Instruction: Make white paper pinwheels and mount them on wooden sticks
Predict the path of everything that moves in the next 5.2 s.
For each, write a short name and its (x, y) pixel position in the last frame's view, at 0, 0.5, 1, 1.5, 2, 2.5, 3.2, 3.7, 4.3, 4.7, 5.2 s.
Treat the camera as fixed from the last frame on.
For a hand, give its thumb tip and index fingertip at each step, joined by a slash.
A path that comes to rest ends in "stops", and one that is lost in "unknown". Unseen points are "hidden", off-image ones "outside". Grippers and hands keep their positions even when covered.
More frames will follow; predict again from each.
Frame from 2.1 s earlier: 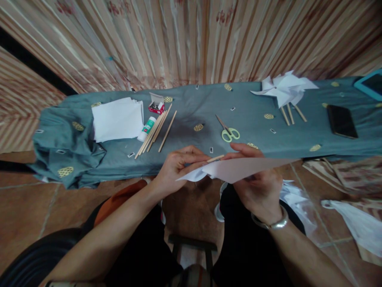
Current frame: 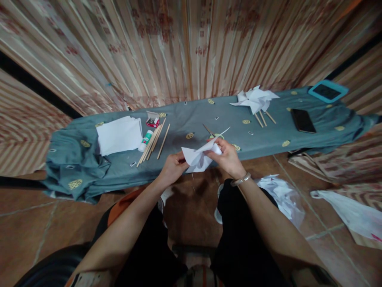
white paper pinwheel on a wooden stick: (202, 154) (205, 145) (202, 136) (191, 123) (192, 124) (190, 124) (194, 128) (191, 127) (189, 125) (195, 129) (190, 127)
left hand: (197, 163)/(197, 160) (188, 165)/(188, 163) (189, 162)/(186, 161) (186, 156)/(183, 153) (189, 157)/(187, 154) (187, 156)/(185, 152) (188, 159)/(186, 155) (188, 158)/(185, 154) (186, 156)/(185, 153) (189, 160)/(187, 156) (187, 158)/(184, 154)
right hand: (205, 152)/(207, 143) (209, 143)/(212, 137) (216, 135)/(217, 129) (218, 134)/(219, 131) (195, 142)/(197, 138) (198, 139)/(199, 145) (207, 136)/(210, 128) (197, 142)/(198, 135) (206, 139)/(206, 141) (211, 136)/(216, 125) (204, 140)/(207, 133)

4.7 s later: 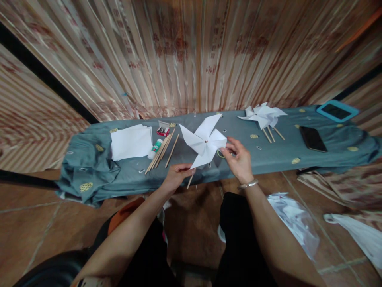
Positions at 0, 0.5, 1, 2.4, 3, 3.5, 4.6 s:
right hand: (221, 149)/(226, 138) (214, 152)/(217, 146) (204, 159)/(206, 153) (221, 152)/(224, 144) (214, 155)/(217, 149) (209, 158)/(210, 153) (227, 149)/(236, 136)

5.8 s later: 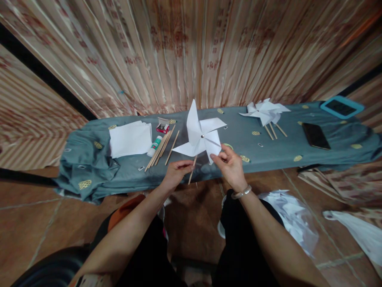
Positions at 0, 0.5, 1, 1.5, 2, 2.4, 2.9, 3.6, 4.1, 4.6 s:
white paper pinwheel on a wooden stick: (202, 136) (202, 137) (204, 138) (203, 137) (201, 132) (203, 129) (203, 126) (206, 125) (207, 122) (204, 115)
left hand: (198, 167)/(195, 163) (198, 167)/(195, 163) (199, 168)/(196, 164) (198, 168)/(196, 163) (199, 162)/(196, 159) (199, 156)/(197, 154) (199, 153)/(197, 151) (202, 152)/(200, 150) (204, 149)/(202, 148) (205, 142)/(203, 141)
right hand: (211, 155)/(214, 146) (204, 158)/(206, 149) (199, 159)/(201, 153) (199, 159)/(201, 154) (233, 142)/(236, 140) (226, 129)/(230, 125) (219, 137)/(224, 133) (211, 143)/(215, 138) (203, 148)/(208, 143) (202, 154)/(203, 148)

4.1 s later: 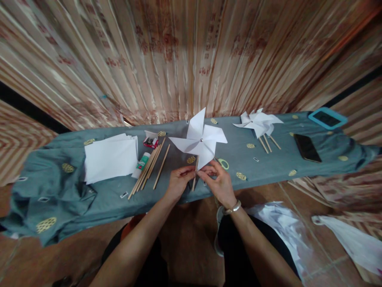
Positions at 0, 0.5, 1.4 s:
white paper pinwheel on a wooden stick: (201, 140) (198, 132) (247, 122)
right hand: (198, 172)/(203, 164) (196, 177)/(197, 169) (250, 151)/(251, 148)

